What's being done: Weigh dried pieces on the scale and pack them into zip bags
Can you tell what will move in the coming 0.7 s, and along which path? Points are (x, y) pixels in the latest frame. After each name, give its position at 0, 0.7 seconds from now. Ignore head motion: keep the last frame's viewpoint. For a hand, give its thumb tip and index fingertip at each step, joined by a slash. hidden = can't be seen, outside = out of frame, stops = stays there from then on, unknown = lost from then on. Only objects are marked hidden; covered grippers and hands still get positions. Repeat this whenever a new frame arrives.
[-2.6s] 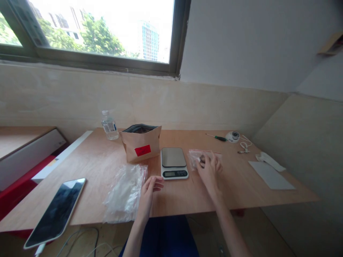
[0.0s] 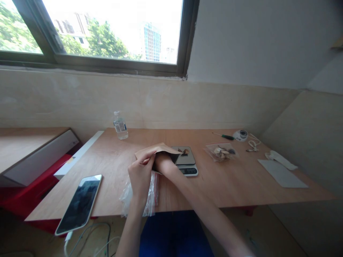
right hand: (144, 156)/(145, 152) (162, 161)/(156, 155)

